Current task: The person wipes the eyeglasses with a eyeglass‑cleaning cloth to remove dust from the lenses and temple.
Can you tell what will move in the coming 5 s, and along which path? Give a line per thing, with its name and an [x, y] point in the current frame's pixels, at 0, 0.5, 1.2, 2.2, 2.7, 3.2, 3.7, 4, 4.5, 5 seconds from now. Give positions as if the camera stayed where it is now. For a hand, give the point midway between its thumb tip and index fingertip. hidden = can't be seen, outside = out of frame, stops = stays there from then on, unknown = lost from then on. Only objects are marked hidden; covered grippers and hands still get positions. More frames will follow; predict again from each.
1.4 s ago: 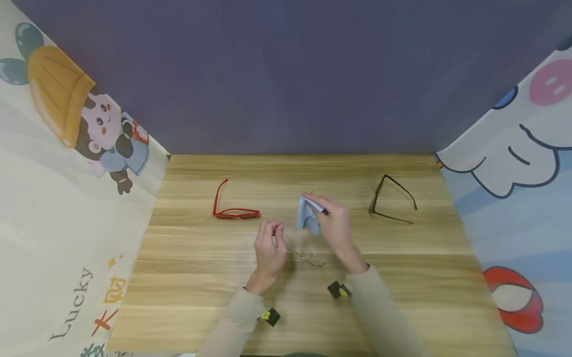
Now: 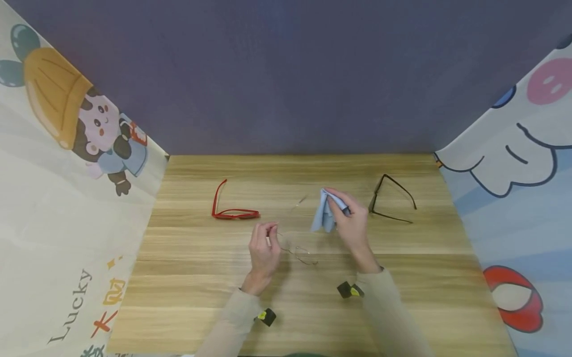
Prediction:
thin metal-framed eyeglasses: [295, 245] [287, 238] [282, 226] [277, 232] [280, 230] [281, 232] [279, 237] [282, 235] [284, 236] [283, 245]
light blue cleaning cloth: [326, 211] [332, 222] [312, 240] [323, 227] [315, 244] [322, 236] [326, 238] [315, 253] [318, 240] [325, 232]
left hand: [278, 226] [267, 221] [256, 212] [260, 218] [260, 216] [262, 220] [264, 224] [262, 220] [261, 220] [264, 226]
right hand: [332, 195] [337, 204] [309, 234] [320, 209] [312, 232] [318, 222] [321, 222] [309, 241] [316, 229] [320, 212]

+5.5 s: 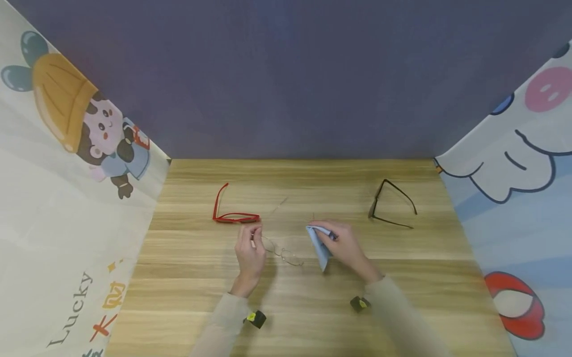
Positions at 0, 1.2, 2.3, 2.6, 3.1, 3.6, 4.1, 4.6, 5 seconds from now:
thin metal-framed eyeglasses: [282, 248] [285, 250] [290, 241] [293, 235] [291, 221] [292, 218] stops
light blue cleaning cloth: [320, 246] [327, 237] [322, 265] [328, 268] [332, 271] [332, 273] stops
left hand: [261, 228] [265, 231] [265, 224] [267, 220] [269, 214] [273, 211] stops
right hand: [314, 230] [323, 217] [319, 254] [326, 257] [329, 257] [329, 260] stops

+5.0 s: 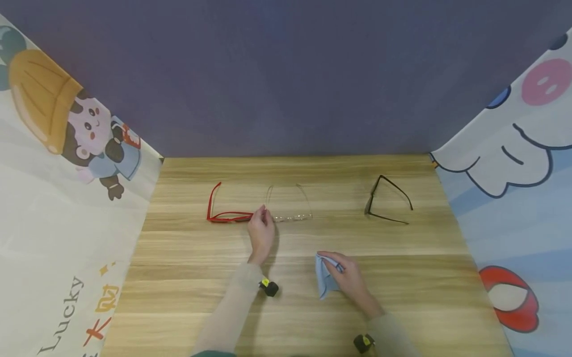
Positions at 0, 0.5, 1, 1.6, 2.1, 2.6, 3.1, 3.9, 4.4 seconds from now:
light blue cleaning cloth: [326, 275] [328, 275] [343, 264] [364, 260] [369, 260] [371, 261] [373, 259] [374, 256] [350, 249]
black sunglasses: [377, 197] [377, 197] [377, 197] [377, 197] [377, 197] [379, 203] [370, 201] [352, 211] [327, 203]
left hand: [268, 210] [273, 212] [317, 217] [360, 219] [381, 220] [375, 229] [364, 224] [347, 215] [322, 231]
right hand: [324, 261] [326, 260] [346, 251] [376, 245] [383, 246] [386, 247] [388, 246] [386, 242] [358, 236]

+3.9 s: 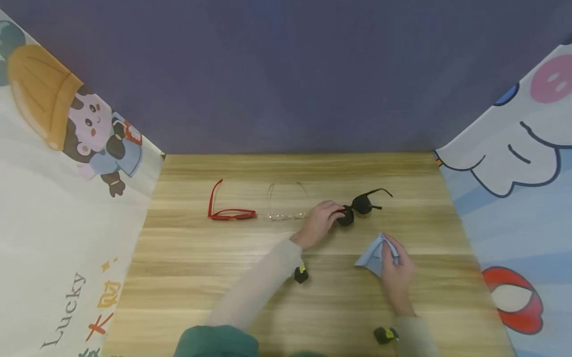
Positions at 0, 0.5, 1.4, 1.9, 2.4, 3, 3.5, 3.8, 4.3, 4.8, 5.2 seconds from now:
light blue cleaning cloth: [375, 255] [352, 248] [314, 244] [310, 247] [312, 238] [308, 239] [311, 233] [306, 238] [314, 234] [310, 238] [314, 236]
black sunglasses: [354, 209] [329, 201] [309, 212] [308, 207] [308, 216] [310, 207] [305, 210] [308, 208] [307, 212] stops
left hand: [349, 214] [323, 230] [305, 245] [307, 242] [306, 251] [307, 242] [305, 245] [306, 242] [307, 246] stops
right hand: [388, 242] [359, 235] [311, 232] [306, 238] [313, 226] [307, 236] [314, 222] [304, 236] [314, 222] [304, 238] [312, 225]

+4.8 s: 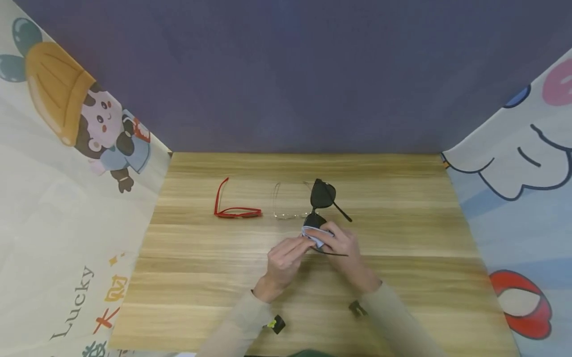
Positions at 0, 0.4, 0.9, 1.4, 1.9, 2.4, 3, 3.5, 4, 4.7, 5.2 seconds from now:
light blue cleaning cloth: [316, 237] [320, 236] [314, 240] [316, 242] [316, 240] [318, 239] [331, 224] [329, 222] [333, 219] [329, 227] [334, 222]
black sunglasses: [318, 210] [316, 214] [316, 213] [315, 217] [314, 216] [315, 218] [319, 224] stops
left hand: [315, 244] [314, 247] [314, 247] [312, 250] [313, 250] [313, 251] [315, 258] [314, 259] [318, 258] [315, 256] [313, 257]
right hand: [310, 237] [318, 225] [310, 239] [310, 237] [313, 234] [318, 231] [334, 210] [333, 210] [338, 208] [332, 216] [337, 211]

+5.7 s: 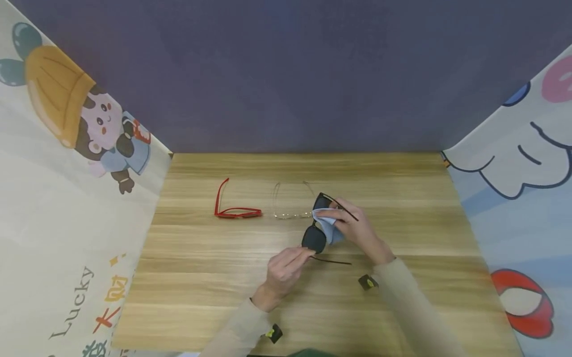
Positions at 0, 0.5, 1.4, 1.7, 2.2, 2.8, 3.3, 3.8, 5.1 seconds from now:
light blue cleaning cloth: [327, 226] [330, 225] [323, 223] [322, 227] [327, 221] [320, 226] [330, 221] [337, 225] [312, 237]
left hand: [315, 257] [313, 258] [312, 258] [312, 259] [314, 263] [314, 259] [312, 258] [298, 241] [295, 228]
right hand: [330, 215] [333, 214] [327, 212] [326, 219] [328, 208] [323, 219] [337, 210] [339, 219] [309, 233]

